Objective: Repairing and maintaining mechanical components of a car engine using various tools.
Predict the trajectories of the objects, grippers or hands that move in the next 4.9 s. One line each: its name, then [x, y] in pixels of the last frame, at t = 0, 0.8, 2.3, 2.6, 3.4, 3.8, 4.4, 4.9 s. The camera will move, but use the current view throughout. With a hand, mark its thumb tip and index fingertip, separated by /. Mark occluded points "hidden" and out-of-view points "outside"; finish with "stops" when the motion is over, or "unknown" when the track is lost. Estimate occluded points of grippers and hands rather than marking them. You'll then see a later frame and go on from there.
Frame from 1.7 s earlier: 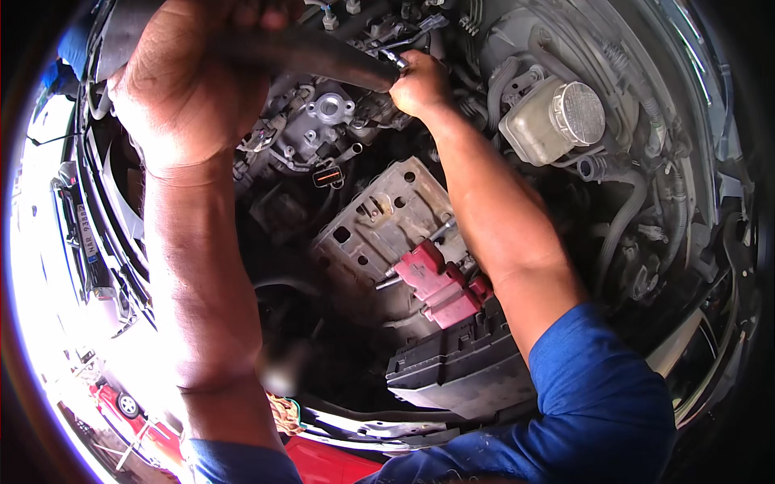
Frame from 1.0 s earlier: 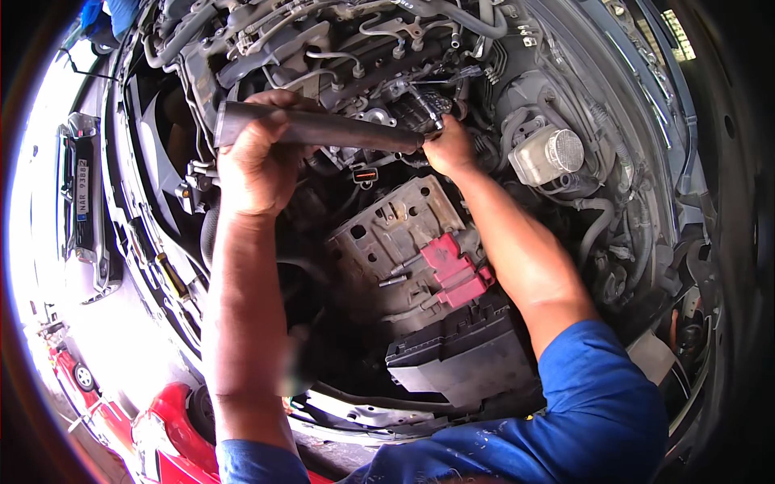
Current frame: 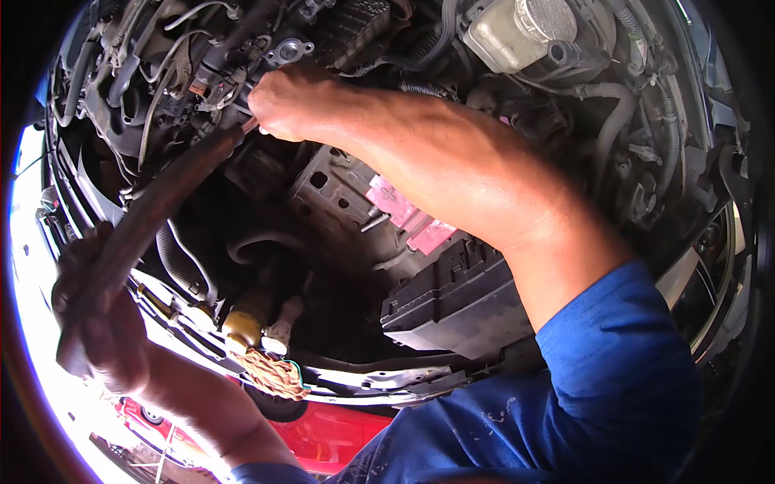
long metal cheater pipe: [148, 212] [115, 206] [118, 232] [115, 210] [113, 219] [170, 298] [164, 419] [257, 355]
ratchet wrench with socket extension: [252, 123] [260, 124] [273, 117] [261, 122] [275, 118] [286, 152] [281, 189] [270, 145]
left hand: [88, 346]/[83, 279] [53, 261]/[34, 226] [74, 277]/[52, 187] [60, 260]/[44, 221] [86, 227]/[88, 195] [138, 369]/[123, 326] outside [266, 366]/[266, 350]
right hand: [271, 125]/[276, 111] [279, 115]/[276, 107] [275, 122]/[283, 99] [277, 116]/[279, 107] [272, 117]/[279, 93] [301, 127]/[297, 111] [282, 186]/[287, 167] [264, 141]/[265, 128]

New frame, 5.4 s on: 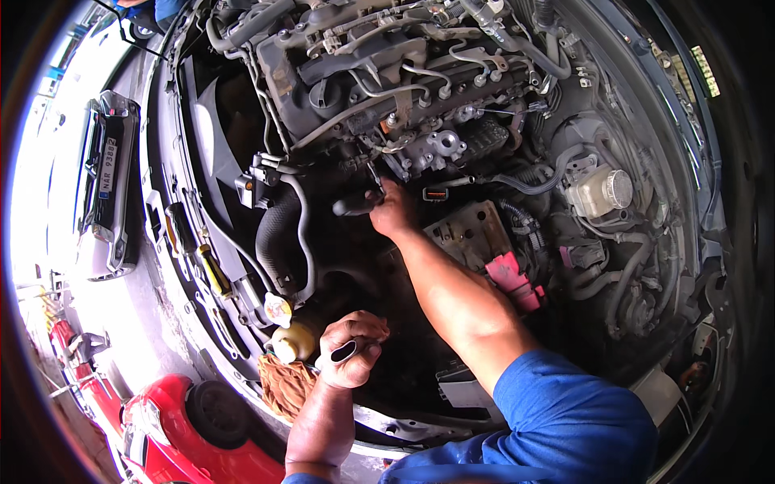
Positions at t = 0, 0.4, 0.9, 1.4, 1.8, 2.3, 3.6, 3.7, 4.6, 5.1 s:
long metal cheater pipe: [354, 345] [345, 337] [262, 270] [319, 229] [337, 169] [360, 163] [364, 171] [370, 173] [395, 176] [282, 255]
left hand: [378, 346]/[379, 335] [326, 368]/[324, 349] [189, 326]/[189, 291] [302, 250]/[298, 211] [351, 167]/[351, 157] [361, 155]/[364, 128] [372, 138]/[364, 124] [373, 129]/[369, 121] [446, 98]/[436, 80] [258, 300]/[219, 233]

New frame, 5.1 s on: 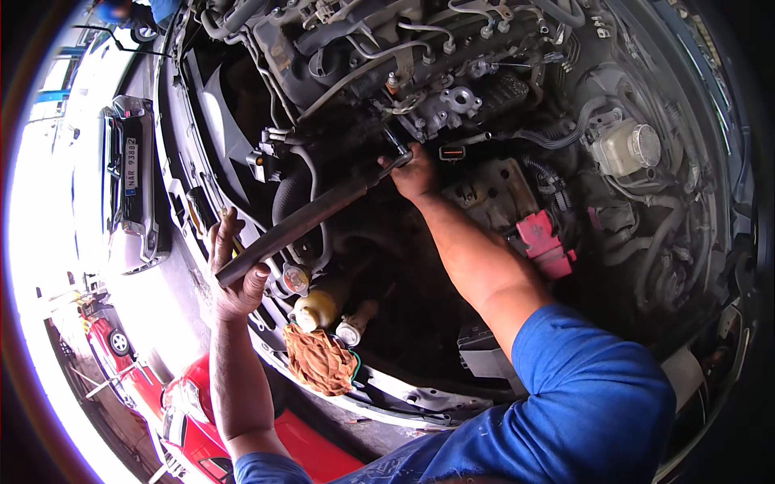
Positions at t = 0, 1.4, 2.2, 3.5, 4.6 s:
long metal cheater pipe: [294, 226] [356, 133] [368, 119] [354, 211] [401, 37]
ratchet wrench with socket extension: [397, 162] [402, 157] [399, 156] [528, 153] [539, 93]
left hand: [271, 272]/[233, 211] [337, 100]/[352, 67] [363, 79]/[382, 50] [477, 193]/[474, 153] [491, 64]/[482, 43]
right hand: [378, 156]/[400, 149] [399, 165]/[398, 155] [390, 159]/[393, 152] [532, 179]/[541, 139] [527, 114]/[530, 110]

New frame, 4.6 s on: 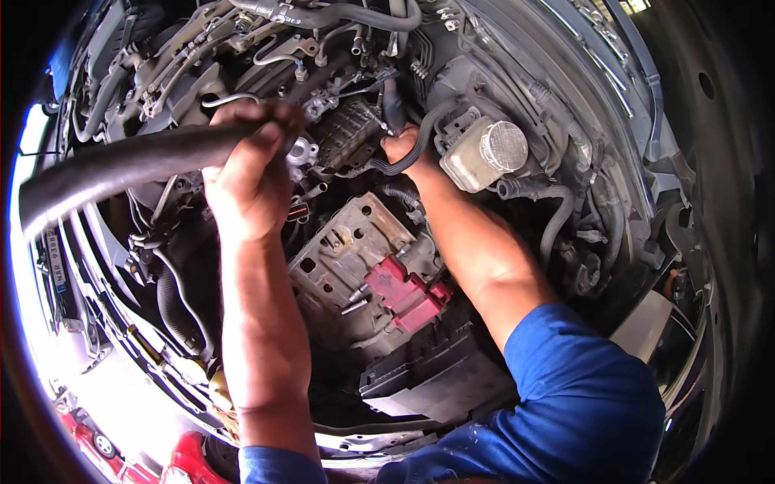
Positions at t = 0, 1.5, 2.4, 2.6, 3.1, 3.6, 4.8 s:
long metal cheater pipe: [170, 151] [208, 341] [272, 117] [282, 84] [315, 122] [426, 5] [309, 155]
ratchet wrench with socket extension: [392, 111] [351, 113] [379, 95] [371, 98] [378, 99] hidden [376, 102]
left hand: [265, 137]/[258, 112] [313, 309]/[284, 283] [361, 113]/[355, 98] [371, 113]/[364, 93] [316, 130]/[301, 102] [434, 14]/outside [314, 162]/[285, 154]
right hand: [383, 136]/[386, 132] [348, 113]/[351, 108] [368, 98]/[368, 94] [367, 99]/[368, 94] [368, 106]/[372, 98] [381, 133]/[385, 123] [369, 106]/[368, 101]

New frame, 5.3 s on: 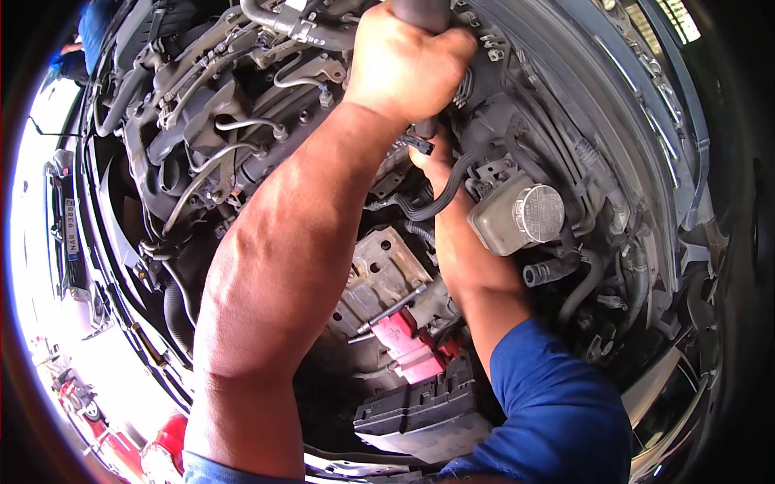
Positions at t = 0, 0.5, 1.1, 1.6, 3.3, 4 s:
long metal cheater pipe: [424, 30] [405, 57] [419, 50] [469, 24] hidden [325, 207]
left hand: [463, 32]/[458, 36] [452, 81]/[434, 76] [460, 60]/[455, 54] [490, 46]/[481, 47] unknown
right hand: [403, 122]/[407, 117] [410, 127]/[413, 121] [418, 122]/[407, 121] [450, 108]/[441, 104] [259, 190]/[258, 183] [413, 121]/[409, 111]

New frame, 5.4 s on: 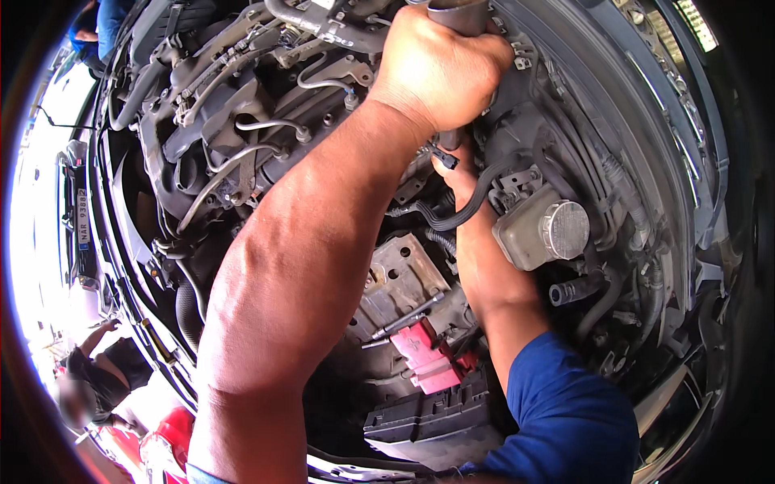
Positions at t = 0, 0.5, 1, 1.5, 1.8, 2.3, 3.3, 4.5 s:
long metal cheater pipe: [460, 24] [402, 142] [424, 72] [452, 135] [447, 134] [453, 127] [394, 132] [347, 146]
ratchet wrench with socket extension: hidden [452, 125] hidden hidden hidden [427, 120] [437, 135] [431, 140]
left hand: [493, 72]/[489, 71] [440, 158]/[438, 147] [471, 74]/[474, 51] [479, 49]/[485, 41] [465, 59]/[476, 52] [469, 52]/[477, 50] [414, 152]/[428, 137] [268, 143]/[292, 117]

